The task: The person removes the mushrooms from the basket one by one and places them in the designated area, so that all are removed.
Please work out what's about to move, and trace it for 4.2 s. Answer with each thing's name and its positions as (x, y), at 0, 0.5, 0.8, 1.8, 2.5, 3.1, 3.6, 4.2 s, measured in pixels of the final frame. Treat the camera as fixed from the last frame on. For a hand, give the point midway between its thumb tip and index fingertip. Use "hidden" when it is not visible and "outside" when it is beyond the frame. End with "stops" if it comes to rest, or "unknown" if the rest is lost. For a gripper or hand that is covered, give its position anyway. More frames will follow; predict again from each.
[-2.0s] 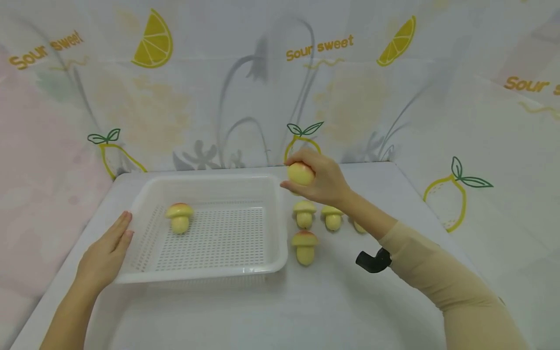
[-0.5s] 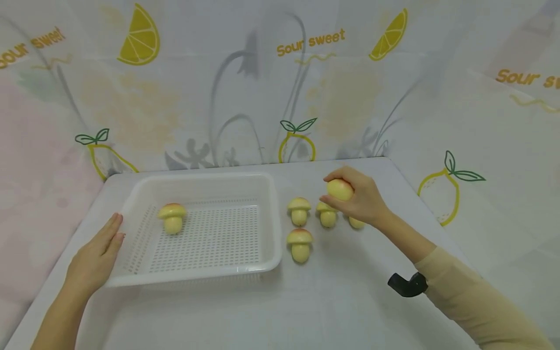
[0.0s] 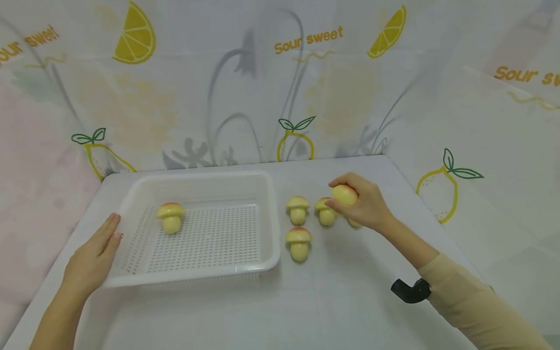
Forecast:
yellow toy mushroom with reddish cap: (345, 196) (341, 214) (340, 226) (334, 244) (333, 244) (329, 248) stops
right hand: (326, 197) (324, 213) (322, 224) (316, 240) (316, 239) (322, 234) (316, 216) (282, 197)

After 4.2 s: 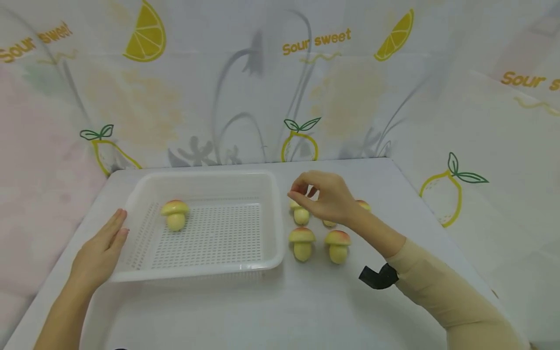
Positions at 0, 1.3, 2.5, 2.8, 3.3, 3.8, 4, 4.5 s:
right hand: (287, 196) (185, 170) (157, 193) (158, 206) (154, 212) (160, 220) (161, 221) (165, 224)

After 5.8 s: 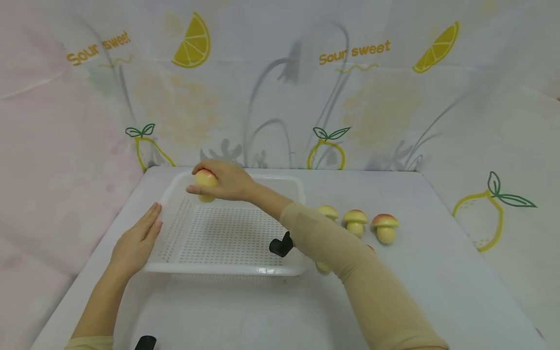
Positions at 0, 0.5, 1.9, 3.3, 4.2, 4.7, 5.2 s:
yellow toy mushroom with reddish cap: (207, 183) (211, 166) (249, 163) (316, 167) (354, 182) (376, 189) (392, 202)
right hand: (186, 183) (189, 170) (226, 166) (295, 168) (333, 181) (355, 188) (372, 198)

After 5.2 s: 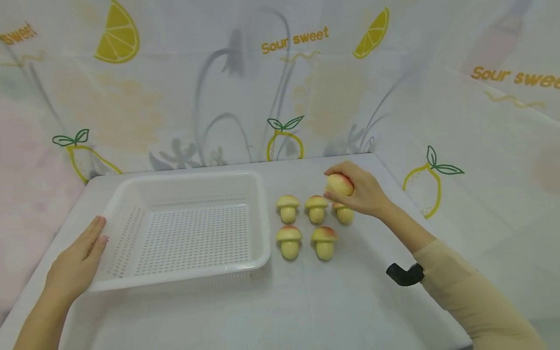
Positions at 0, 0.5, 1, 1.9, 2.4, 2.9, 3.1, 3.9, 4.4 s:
yellow toy mushroom with reddish cap: (340, 187) (353, 203) (358, 233) (357, 242) stops
right hand: (322, 185) (337, 201) (342, 233) (341, 238) (341, 238) (340, 239) (340, 239) (340, 232) (316, 214)

